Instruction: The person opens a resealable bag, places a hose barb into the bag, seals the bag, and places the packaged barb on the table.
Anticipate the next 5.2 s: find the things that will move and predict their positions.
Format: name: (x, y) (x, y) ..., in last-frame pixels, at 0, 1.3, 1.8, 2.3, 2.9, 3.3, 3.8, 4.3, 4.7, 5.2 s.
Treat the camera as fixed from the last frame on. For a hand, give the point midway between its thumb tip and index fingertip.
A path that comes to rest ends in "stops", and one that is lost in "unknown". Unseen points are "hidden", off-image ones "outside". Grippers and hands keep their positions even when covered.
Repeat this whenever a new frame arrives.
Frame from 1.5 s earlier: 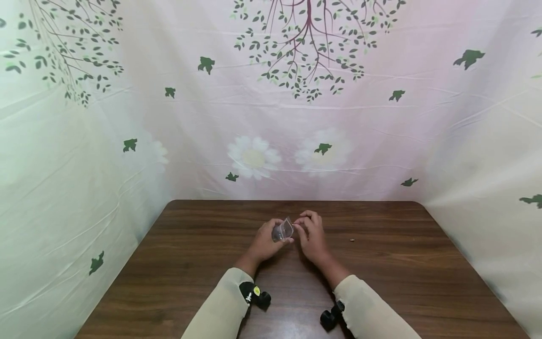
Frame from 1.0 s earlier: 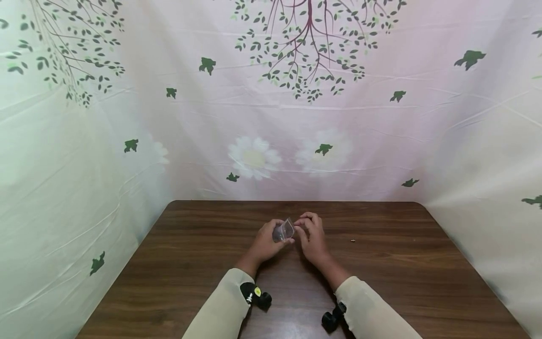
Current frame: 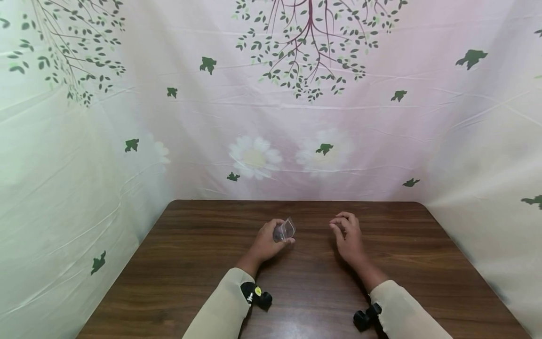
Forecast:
small metal hose barb: (353, 240) (353, 240) (351, 240) (352, 239) (348, 233) (336, 230) (318, 225) (301, 225) hidden hidden
right hand: (336, 226) (358, 232) (357, 240) (359, 243) (357, 237) (343, 233) (324, 228) (306, 228) (296, 228) (296, 227)

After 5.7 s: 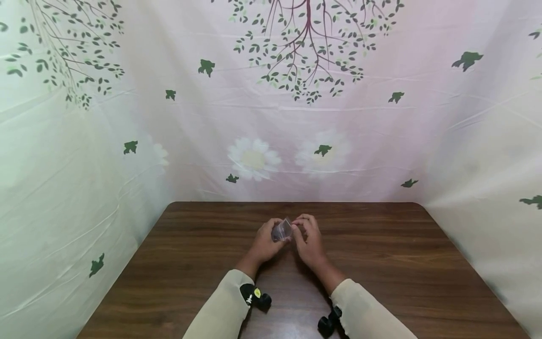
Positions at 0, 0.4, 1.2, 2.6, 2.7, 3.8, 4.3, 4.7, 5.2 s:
clear resealable plastic bag: (282, 231) (281, 225) (282, 220) (296, 232) stops
left hand: (291, 231) (289, 225) (289, 217) (287, 218) (287, 218) (290, 215) (288, 218) (289, 219) (294, 220)
right hand: (296, 226) (297, 226) (297, 225) (314, 222) stops

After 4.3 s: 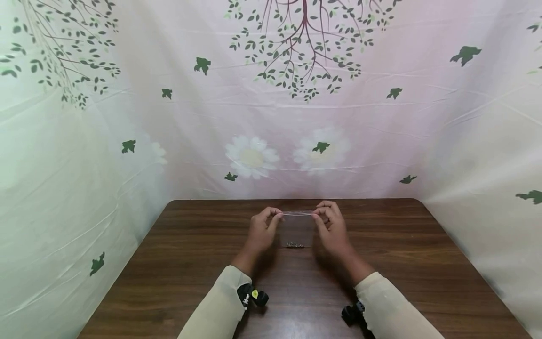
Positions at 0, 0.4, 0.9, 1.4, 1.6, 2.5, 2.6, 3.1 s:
left hand: (286, 216) (287, 217) (292, 218) (294, 216) (295, 217) (299, 219) (299, 220) (295, 216)

